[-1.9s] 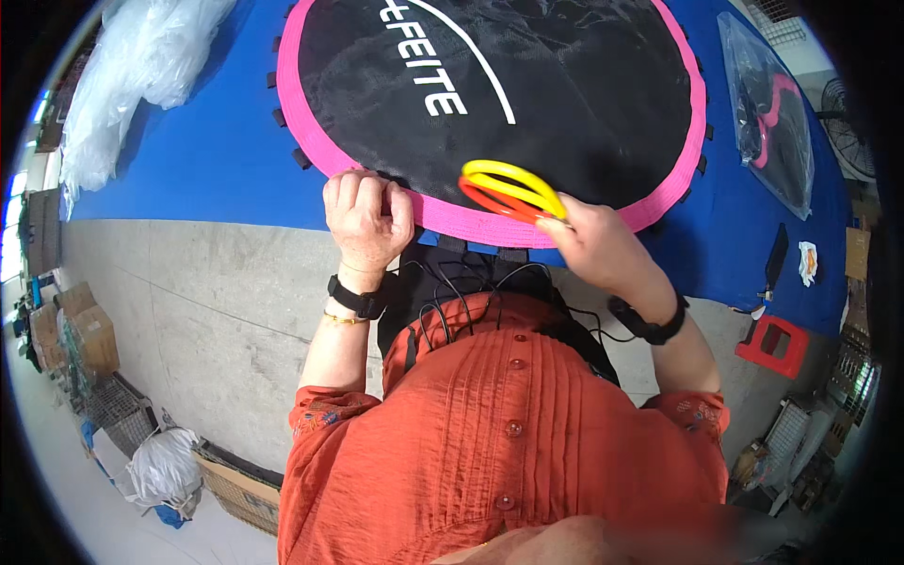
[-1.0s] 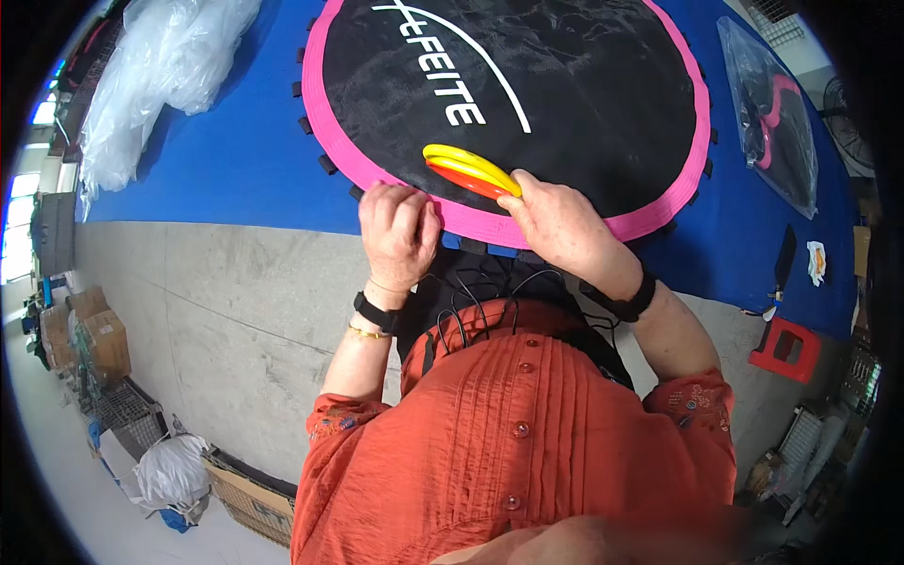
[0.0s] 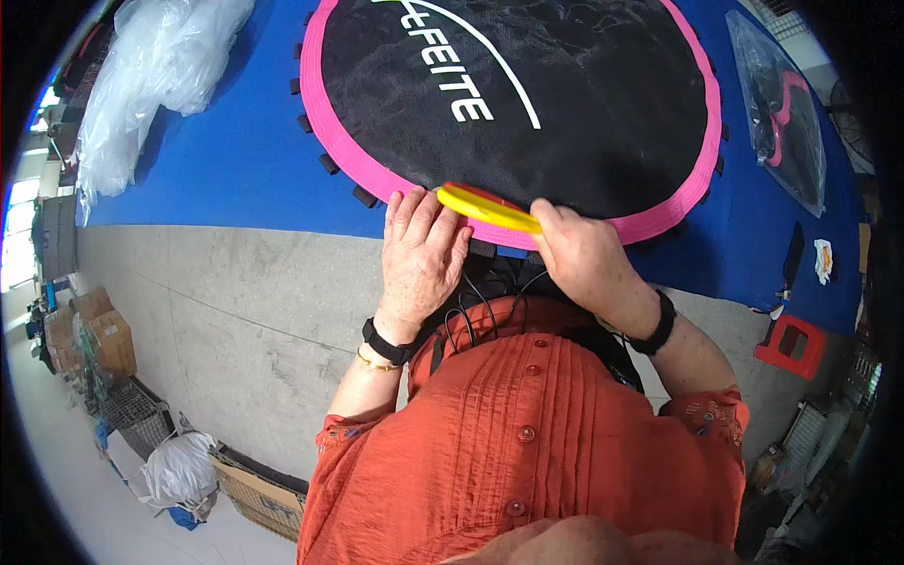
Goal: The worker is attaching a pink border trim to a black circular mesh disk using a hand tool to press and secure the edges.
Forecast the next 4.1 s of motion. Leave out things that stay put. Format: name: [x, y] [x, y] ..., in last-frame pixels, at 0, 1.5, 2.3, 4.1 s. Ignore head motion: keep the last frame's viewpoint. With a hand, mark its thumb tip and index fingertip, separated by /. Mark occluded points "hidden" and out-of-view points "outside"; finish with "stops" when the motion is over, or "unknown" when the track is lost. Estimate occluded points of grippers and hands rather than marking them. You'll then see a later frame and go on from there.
black round mesh mat with pink trim: [514, 79] [520, 58] [491, 43] [476, 55]
scissors with yellow and red handles: [501, 213] [600, 205] [617, 172] [432, 191]
left hand: [464, 229]/[455, 201] [487, 246]/[464, 202] [593, 213]/[565, 192] [441, 219]/[430, 197]
right hand: [531, 230]/[540, 222] [611, 228]/[618, 225] [631, 196]/[636, 184] [481, 205]/[455, 171]

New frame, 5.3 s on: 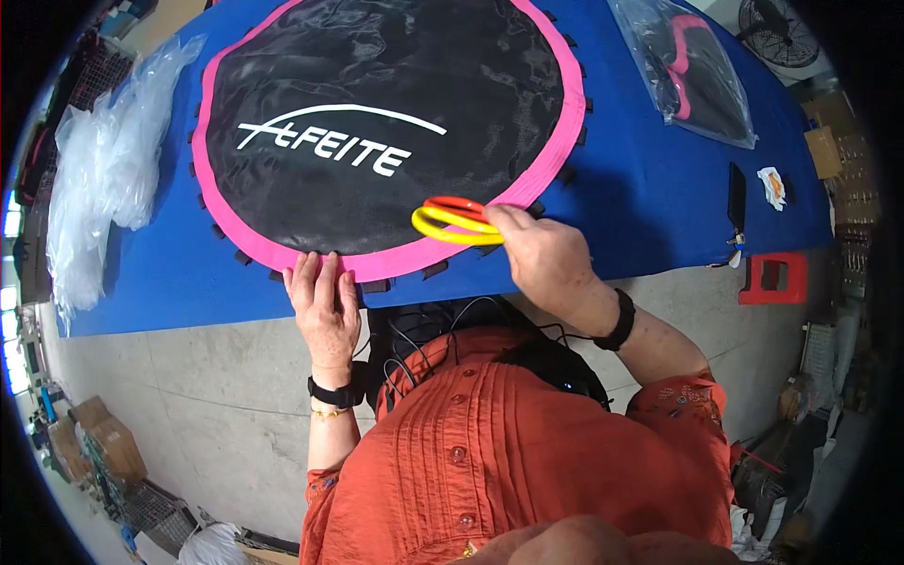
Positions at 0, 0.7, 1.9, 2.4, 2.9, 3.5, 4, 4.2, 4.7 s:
black round mesh mat with pink trim: [384, 113] [385, 111] [381, 108] [385, 103] [392, 119] [378, 122] [375, 125] [369, 128] [363, 128]
scissors with yellow and red handles: [469, 223] [517, 174] [425, 198] [484, 192] [526, 202] [393, 255] [348, 229] [336, 212] [331, 211]
left hand: [345, 275]/[334, 255] [345, 274]/[333, 254] [350, 277]/[332, 250] [381, 266]/[359, 252] [483, 261]/[462, 254] [352, 272]/[338, 253] [336, 273]/[330, 255] [337, 270]/[331, 253] [336, 264]/[331, 249]
right hand: [512, 241]/[493, 213] [547, 201]/[535, 173] [473, 214]/[451, 187] [521, 204]/[502, 183] [547, 216]/[540, 193] [434, 253]/[403, 235] [384, 229]/[369, 216] [370, 216]/[354, 207] [363, 214]/[349, 201]

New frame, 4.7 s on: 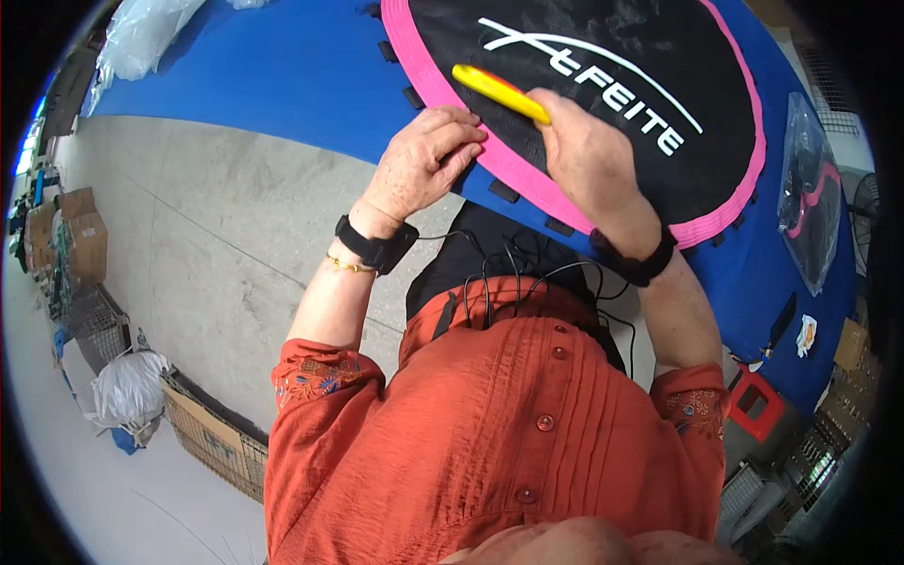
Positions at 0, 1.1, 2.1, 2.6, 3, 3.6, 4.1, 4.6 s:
black round mesh mat with pink trim: [593, 54] [588, 50] [598, 55] [599, 56] [599, 56] [604, 58] [601, 60] [610, 62]
scissors with yellow and red handles: [511, 99] [462, 68] [492, 99] [492, 109] [490, 112] [507, 110] [516, 133] [560, 167]
left hand: [476, 150]/[481, 133] [476, 151]/[466, 113] [466, 136]/[464, 109] [465, 136]/[462, 111] [466, 138]/[460, 114] [468, 136]/[460, 113] [465, 135]/[457, 114] [454, 132]/[452, 112]
right hand: [543, 123]/[537, 103] [490, 88]/[486, 70] [516, 125]/[516, 106] [516, 133]/[516, 116] [512, 137]/[513, 118] [527, 140]/[528, 120] [537, 161]/[537, 138] [581, 201]/[580, 171]

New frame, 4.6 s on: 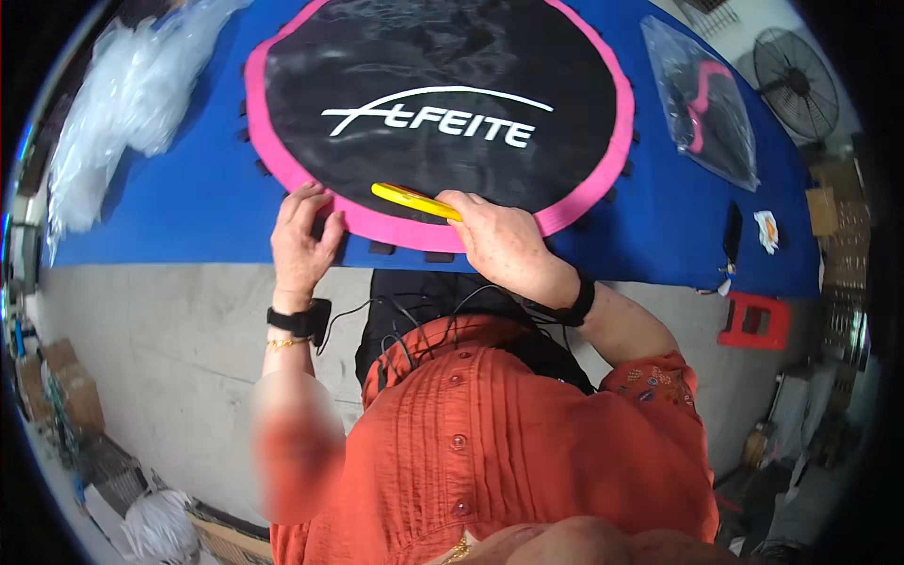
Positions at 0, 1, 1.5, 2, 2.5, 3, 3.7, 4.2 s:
scissors with yellow and red handles: [428, 205] [572, 166] [556, 175] [559, 161] [542, 157] [576, 189] [584, 190] [599, 181]
left hand: [336, 212]/[328, 196] [329, 218]/[321, 198] [327, 217]/[322, 197] [327, 217]/[321, 197] [330, 215]/[322, 197] [332, 216]/[325, 197] [355, 231]/[336, 190] [399, 231]/[379, 200]
right hand: [458, 225]/[448, 200] [585, 190]/[587, 171] [573, 192]/[575, 170] [573, 189]/[575, 167] [559, 178]/[560, 159] [592, 206]/[593, 191] [587, 211]/[586, 195] [594, 206]/[587, 189]

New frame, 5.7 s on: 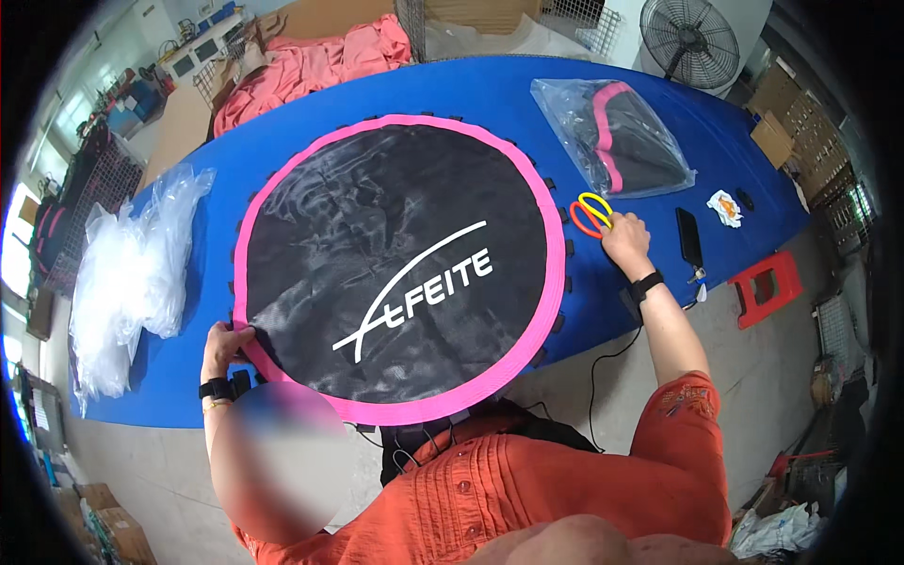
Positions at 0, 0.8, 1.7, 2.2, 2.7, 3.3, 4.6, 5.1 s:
black round mesh mat with pink trim: [398, 257] [385, 262] [374, 168] [377, 153] [379, 153] [369, 167] [387, 196] [395, 200]
scissors with yellow and red handles: [597, 218] [615, 236] stops
left hand: [247, 327]/[243, 331] [235, 310]/[226, 287] [200, 289]/[175, 270] [197, 293]/[174, 274] [191, 295]/[170, 278] [196, 282]/[174, 265] [184, 288]/[169, 274] [179, 292]/[167, 277]
right hand: [600, 224]/[610, 217] [535, 174]/[538, 165] [627, 137]/[620, 135] [632, 144]/[626, 142] [629, 141]/[623, 142] [639, 136]/[633, 133] [638, 134]/[633, 132] [632, 133]/[624, 134]

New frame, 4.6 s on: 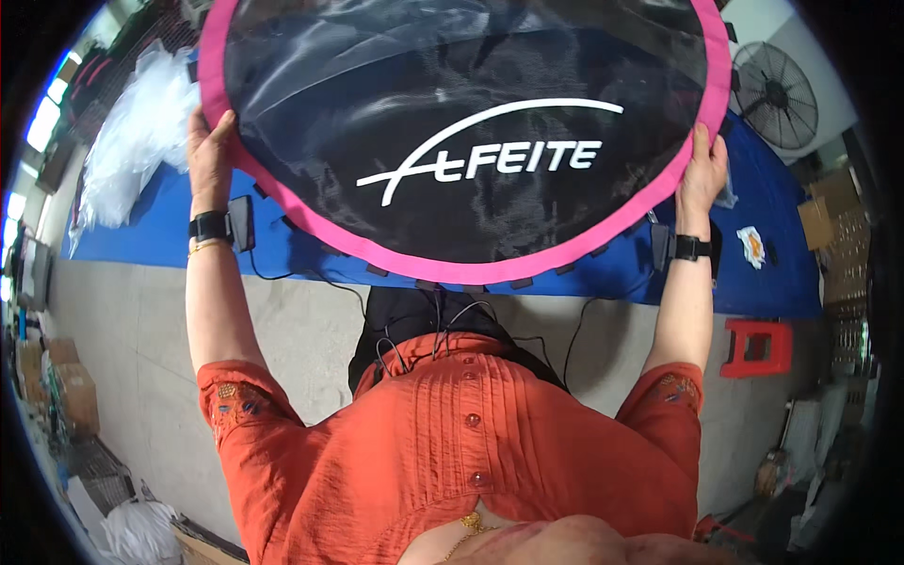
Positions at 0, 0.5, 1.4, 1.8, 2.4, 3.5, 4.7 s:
black round mesh mat with pink trim: [466, 78] [472, 83] [466, 35] [457, 32] [447, 34] [485, 62] [481, 54]
left hand: [230, 112]/[220, 96] [224, 115]/[217, 99] [225, 119]/[218, 100] [217, 101]/[215, 90] [220, 114]/[218, 101] [284, 110]/[288, 96] [269, 117]/[270, 102]
right hand: [701, 129]/[697, 126] [696, 123]/[689, 122] [708, 138]/[701, 137] [718, 134]/[711, 129] [665, 153]/[671, 140] [682, 164]/[688, 158] [681, 155]/[684, 146]

